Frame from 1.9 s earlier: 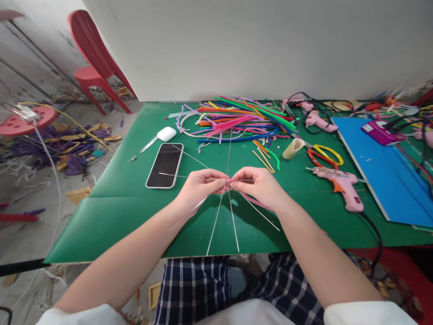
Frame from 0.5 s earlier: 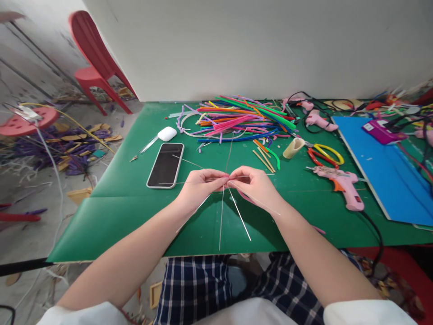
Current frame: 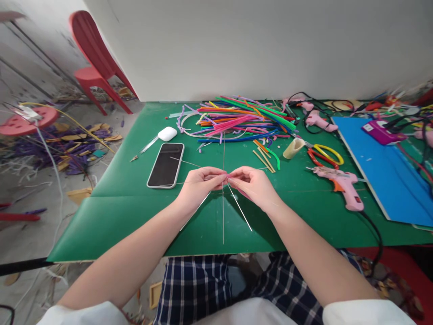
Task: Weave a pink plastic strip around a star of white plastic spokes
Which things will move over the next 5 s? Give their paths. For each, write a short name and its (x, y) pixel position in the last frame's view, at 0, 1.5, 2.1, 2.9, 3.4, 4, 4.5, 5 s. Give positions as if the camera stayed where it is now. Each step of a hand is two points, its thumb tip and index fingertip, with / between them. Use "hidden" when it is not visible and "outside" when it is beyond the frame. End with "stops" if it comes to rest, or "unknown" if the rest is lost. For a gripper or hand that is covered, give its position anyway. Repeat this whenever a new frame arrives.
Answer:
star of white plastic spokes: (224, 180) (222, 176) (226, 174) (229, 187) (230, 196) (229, 191) stops
pink fuzzy strip: (244, 193) (236, 193) (252, 201) (262, 199) (284, 191) (282, 183) (291, 183) (301, 183)
left hand: (228, 175)/(226, 174) (226, 173)/(225, 171) (218, 171)/(226, 168) (227, 177)/(231, 181) (235, 194)/(236, 188) (234, 187)/(231, 185) (234, 189)/(231, 188) (234, 190)/(231, 189)
right hand: (228, 179)/(228, 178) (227, 177)/(223, 179) (232, 174)/(230, 175) (233, 187)/(231, 187) (231, 191)/(232, 192) (239, 188)/(238, 190) (249, 185)/(244, 188) (263, 183)/(262, 187)

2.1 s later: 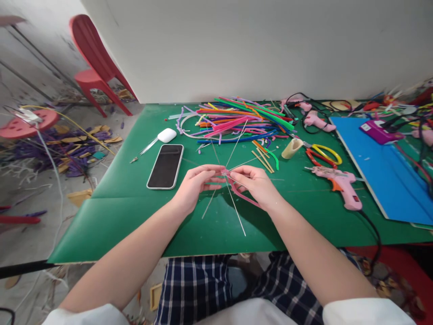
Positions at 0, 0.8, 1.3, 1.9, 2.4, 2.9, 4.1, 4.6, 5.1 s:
star of white plastic spokes: (225, 174) (227, 187) (229, 196) (228, 192) (228, 192) (229, 192) (227, 190) (225, 184) (224, 184)
pink fuzzy strip: (250, 200) (260, 199) (283, 191) (280, 183) (289, 182) (299, 182) (305, 196) (285, 212) (250, 216)
left hand: (217, 171)/(225, 168) (226, 177)/(230, 182) (234, 194)/(235, 188) (233, 187)/(230, 186) (233, 189)/(230, 189) (233, 191)/(230, 190) (231, 190)/(229, 188) (230, 184)/(227, 181) (228, 182)/(227, 180)
right hand: (231, 174)/(229, 175) (232, 187)/(230, 187) (230, 191)/(231, 193) (238, 188)/(237, 190) (248, 185)/(242, 188) (262, 183)/(260, 187) (268, 187)/(270, 198) (244, 214)/(249, 230) (225, 222)/(233, 233)

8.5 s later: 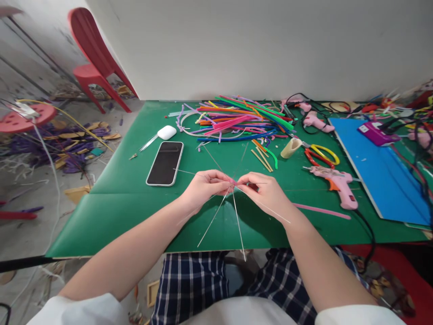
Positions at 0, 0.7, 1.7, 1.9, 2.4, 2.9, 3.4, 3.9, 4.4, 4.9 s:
star of white plastic spokes: (232, 186) (232, 187) (231, 186) (231, 186) (231, 186) (232, 187) (232, 188) (232, 187) (230, 178) (243, 186)
pink fuzzy strip: (291, 204) (288, 205) (270, 213) (269, 213) (270, 212) (269, 211) (269, 213) (269, 211) (262, 183) (277, 159)
left hand: (234, 184)/(231, 182) (235, 184)/(233, 183) (234, 186)/(233, 185) (235, 186)/(232, 185) (236, 186)/(233, 185) (236, 185)/(234, 184) (236, 187)/(234, 187) (236, 185)/(235, 182) (229, 181)/(230, 171) (220, 186)/(226, 170)
right hand: (239, 186)/(237, 188) (237, 186)/(235, 189) (239, 185)/(231, 181) (239, 185)/(231, 183) (240, 185)/(231, 182) (239, 188)/(235, 186) (236, 190)/(232, 190) (238, 187)/(234, 189) (243, 184)/(241, 181) (253, 187)/(249, 187)

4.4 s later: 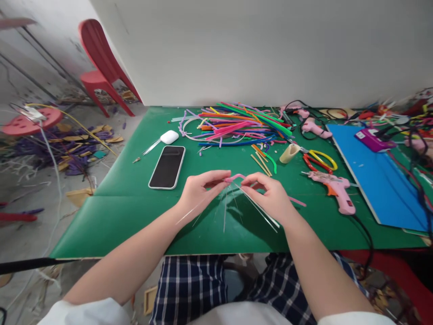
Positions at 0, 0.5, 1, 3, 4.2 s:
star of white plastic spokes: (230, 182) (242, 190) (240, 180) (265, 195) (239, 187)
pink fuzzy strip: (260, 187) (273, 165) (281, 176) (293, 181) (283, 213)
left hand: (228, 185)/(230, 175) (220, 190)/(225, 175) (213, 204)/(218, 197) (172, 195)/(183, 186) (242, 186)/(239, 184)
right hand: (242, 188)/(240, 185) (251, 191)/(247, 191) (252, 188)/(248, 187) (271, 196)/(266, 200) (250, 193)/(241, 185)

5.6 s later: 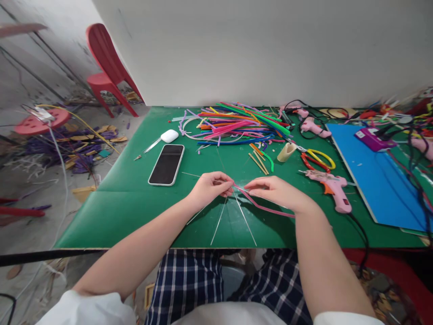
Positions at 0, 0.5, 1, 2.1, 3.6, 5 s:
star of white plastic spokes: (232, 189) (232, 189) (230, 187) (229, 185) (230, 186) (235, 198)
pink fuzzy strip: (269, 210) (267, 188) (303, 199) (280, 191) (283, 179) (264, 147)
left hand: (236, 182)/(233, 184) (236, 184)/(233, 185) (234, 184)/(231, 186) (232, 180)/(229, 183) (233, 181)/(231, 183) (238, 195)/(234, 197)
right hand: (250, 194)/(243, 191) (256, 188)/(254, 193) (258, 194)/(258, 201) (300, 174)/(296, 171) (258, 209)/(244, 193) (248, 173)/(252, 173)

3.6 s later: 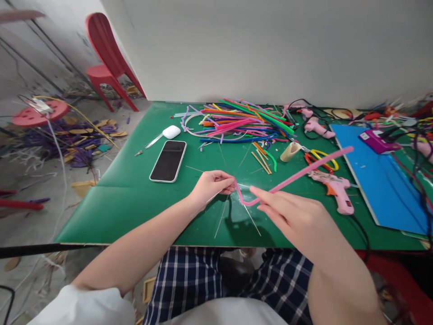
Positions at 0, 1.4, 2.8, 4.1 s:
star of white plastic spokes: (234, 185) (238, 197) (237, 191) (234, 182)
pink fuzzy strip: (291, 180) (271, 146) (273, 206) (240, 187)
left hand: (237, 180)/(235, 181) (242, 194)/(238, 197) (239, 190)/(238, 191) (237, 179)/(236, 178)
right hand: (264, 209)/(250, 193) (254, 172)/(258, 172) (247, 188)/(242, 180) (239, 182)/(234, 180)

